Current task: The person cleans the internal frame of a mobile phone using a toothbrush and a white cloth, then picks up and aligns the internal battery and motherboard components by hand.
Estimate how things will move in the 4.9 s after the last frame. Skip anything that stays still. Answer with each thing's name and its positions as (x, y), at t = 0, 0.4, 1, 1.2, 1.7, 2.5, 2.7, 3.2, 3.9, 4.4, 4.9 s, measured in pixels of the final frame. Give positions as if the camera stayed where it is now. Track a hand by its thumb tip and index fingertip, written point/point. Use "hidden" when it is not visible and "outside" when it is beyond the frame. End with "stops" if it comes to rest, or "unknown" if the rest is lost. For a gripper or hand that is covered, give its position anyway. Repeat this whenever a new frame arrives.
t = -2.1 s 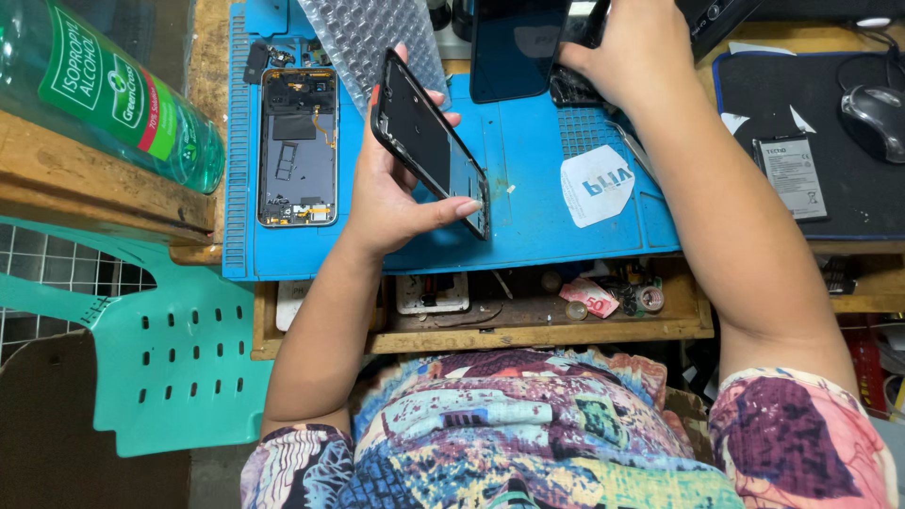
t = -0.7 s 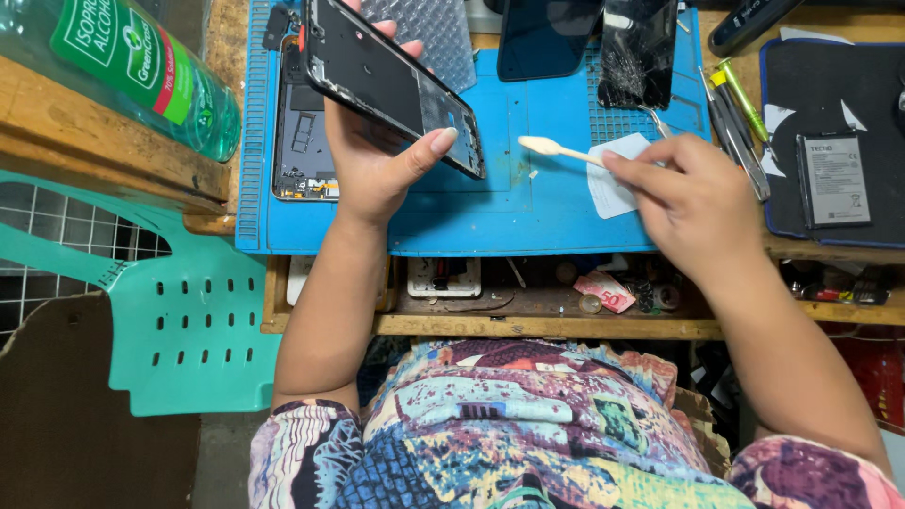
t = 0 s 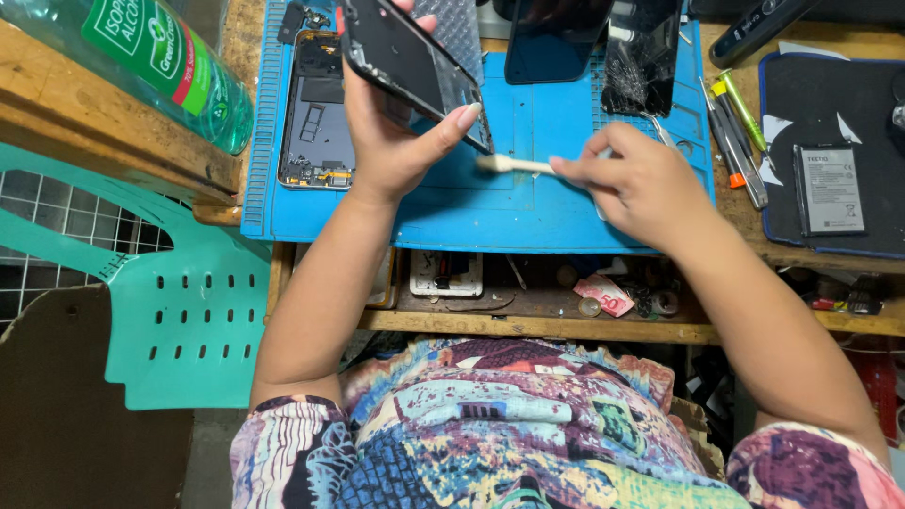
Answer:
black phone internal frame: (416, 65) (407, 70) (403, 72) (413, 72) (411, 74) (428, 90) (423, 96) (414, 94) (424, 95) (415, 80) (406, 82)
cream toothbrush: (543, 167) (570, 126) (563, 202) (591, 135) (587, 174) (592, 218) (560, 255) (566, 225) (537, 224) (543, 171) (604, 211)
left hand: (467, 120)/(374, 14) (464, 118)/(370, 22) (462, 122)/(373, 29) (471, 119)/(393, 32) (467, 120)/(383, 32) (464, 123)/(410, 48) (466, 142)/(417, 56) (460, 143)/(411, 58) (468, 148)/(411, 47) (466, 133)/(395, 36) (458, 137)/(393, 44)
right hand: (578, 183)/(555, 173) (594, 146)/(582, 133) (598, 217)/(576, 203) (613, 150)/(605, 140) (623, 198)/(600, 184) (629, 251)/(608, 223) (603, 287)/(575, 260) (610, 261)/(583, 230) (583, 253)/(545, 224) (573, 198)/(545, 168) (654, 246)/(619, 222)

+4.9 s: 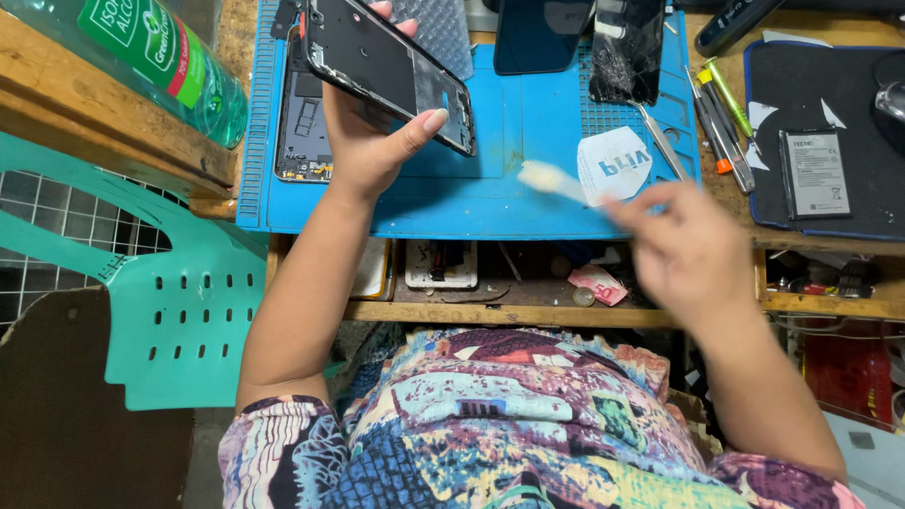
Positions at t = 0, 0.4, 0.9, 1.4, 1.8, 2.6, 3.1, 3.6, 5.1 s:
black phone internal frame: (389, 71) (384, 78) (382, 71) (378, 69) (381, 75) (383, 79) (386, 81) (365, 74) (438, 162)
cream toothbrush: (588, 197) (562, 202) (550, 179) (512, 175) (562, 201) (563, 212) (546, 227) (436, 220) (546, 208)
left hand: (442, 125)/(374, 32) (436, 126)/(370, 36) (435, 118)/(372, 31) (430, 114)/(365, 36) (432, 114)/(376, 43) (433, 115)/(379, 53) (432, 116)/(378, 55) (419, 108)/(373, 46) (498, 224)/(435, 105)
right hand: (638, 230)/(603, 207) (604, 229)/(577, 207) (557, 185)/(555, 168) (533, 184)/(527, 171) (578, 225)/(583, 185) (601, 237)/(570, 211) (583, 252)/(553, 228) (482, 241)/(434, 219) (578, 258)/(550, 209)

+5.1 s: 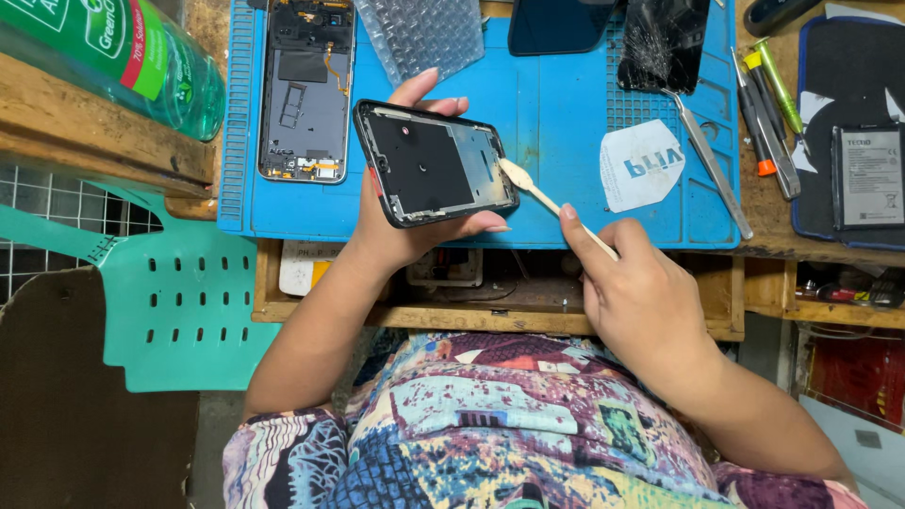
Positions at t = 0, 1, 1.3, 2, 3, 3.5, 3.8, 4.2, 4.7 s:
cream toothbrush: (559, 211) (533, 187) (552, 220) (563, 229) (547, 202) (573, 215) (550, 201) (562, 221) (551, 202)
left hand: (503, 233)/(432, 95) (516, 225)/(442, 103) (519, 222)/(442, 104) (521, 222)/(444, 94) (530, 224)/(423, 73) (528, 219)/(419, 77) (528, 223)/(422, 75) (528, 221)/(426, 77) (531, 216)/(426, 73)
right hand: (592, 268)/(562, 213) (556, 244)/(537, 192) (581, 283)/(561, 226) (591, 290)/(571, 234) (569, 263)/(553, 208) (600, 267)/(578, 218) (574, 256)/(555, 206) (586, 277)/(568, 223) (578, 263)/(555, 209)

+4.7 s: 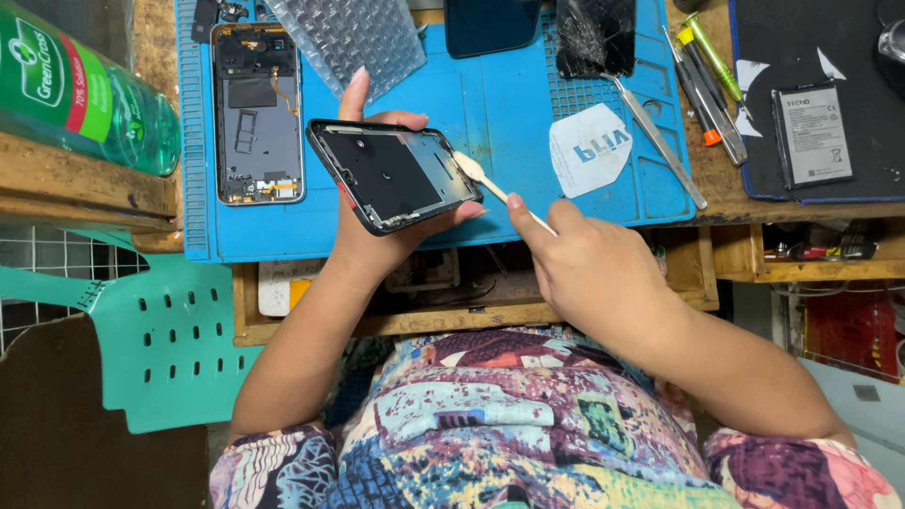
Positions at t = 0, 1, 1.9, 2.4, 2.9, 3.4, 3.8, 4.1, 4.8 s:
black phone internal frame: (394, 173) (388, 179) (392, 184) (393, 182) (395, 175) (396, 186) (392, 192) (390, 185) (387, 181)
cream toothbrush: (506, 198) (537, 198) (512, 175) (534, 216) (526, 216) (537, 187) (546, 200) (532, 215) (526, 191)
left hand: (486, 213)/(358, 89) (478, 237)/(338, 89) (480, 222)/(350, 93) (482, 220)/(353, 93) (480, 218)/(357, 81) (479, 223)/(357, 86) (473, 223)/(357, 96) (476, 217)/(359, 89) (475, 215)/(376, 100)
right hand: (541, 254)/(510, 204) (574, 241)/(545, 204) (541, 222)/(514, 186) (575, 265)/(542, 223) (575, 263)/(535, 218) (573, 231)/(547, 196) (582, 243)/(558, 209) (561, 259)/(538, 222) (564, 240)/(534, 202)

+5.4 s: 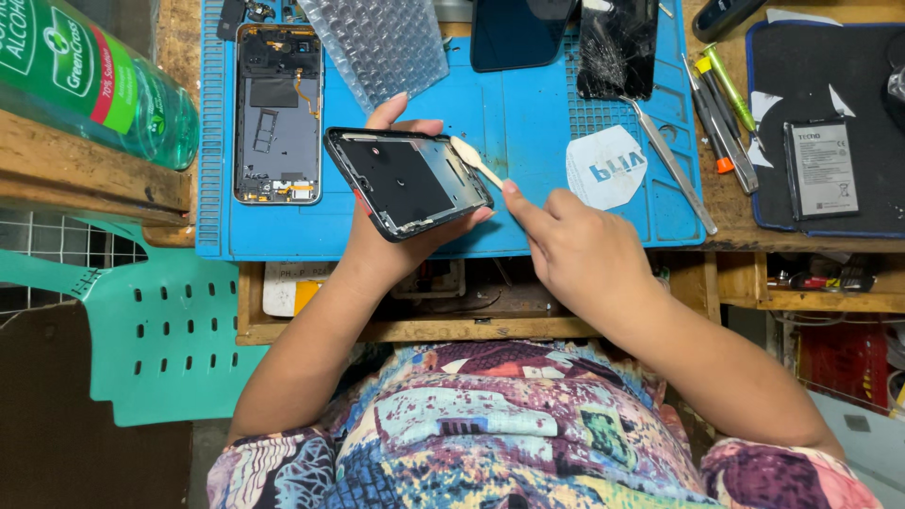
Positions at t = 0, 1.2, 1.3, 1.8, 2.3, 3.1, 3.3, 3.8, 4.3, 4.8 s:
black phone internal frame: (409, 181) (401, 168) (401, 172) (406, 174) (417, 188) (455, 247) (461, 252) (315, 177) (301, 185) (301, 187)
cream toothbrush: (501, 184) (506, 169) (515, 169) (507, 167) (558, 218) (548, 249) (559, 231) (555, 255) (530, 157) (509, 124)
left hand: (492, 217)/(407, 100) (486, 211)/(388, 93) (486, 211)/(393, 92) (491, 213)/(404, 90) (490, 227)/(415, 104) (499, 234)/(469, 175) (500, 237)/(472, 186) (426, 185)/(286, 105) (408, 184)/(258, 116) (410, 186)/(264, 115)
right hand: (530, 230)/(503, 188) (539, 209)/(509, 174) (548, 209)/(520, 174) (543, 210)/(516, 174) (581, 269)/(562, 226) (589, 291)/(561, 251) (579, 282)/(562, 238) (616, 269)/(576, 252) (576, 181)/(540, 161) (538, 149)/(519, 126)

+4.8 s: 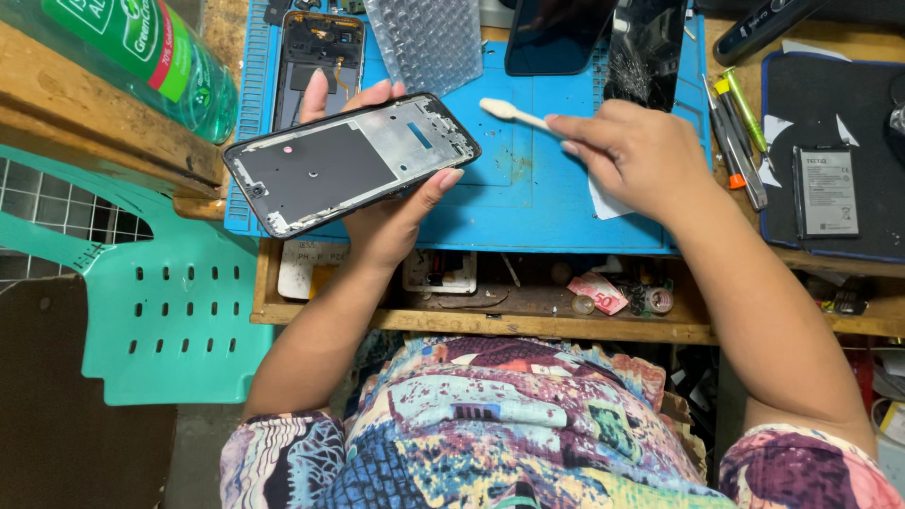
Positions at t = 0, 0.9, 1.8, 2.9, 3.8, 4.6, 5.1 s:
cream toothbrush: (544, 124) (585, 165) (586, 172) (560, 200) (591, 249) (595, 255) (596, 244)
right hand: (570, 151)/(554, 127) (630, 190)/(600, 172) (623, 195)/(597, 175) (604, 216)/(566, 200) (642, 256)/(600, 243) (646, 272)/(603, 251) (645, 262)/(606, 241)

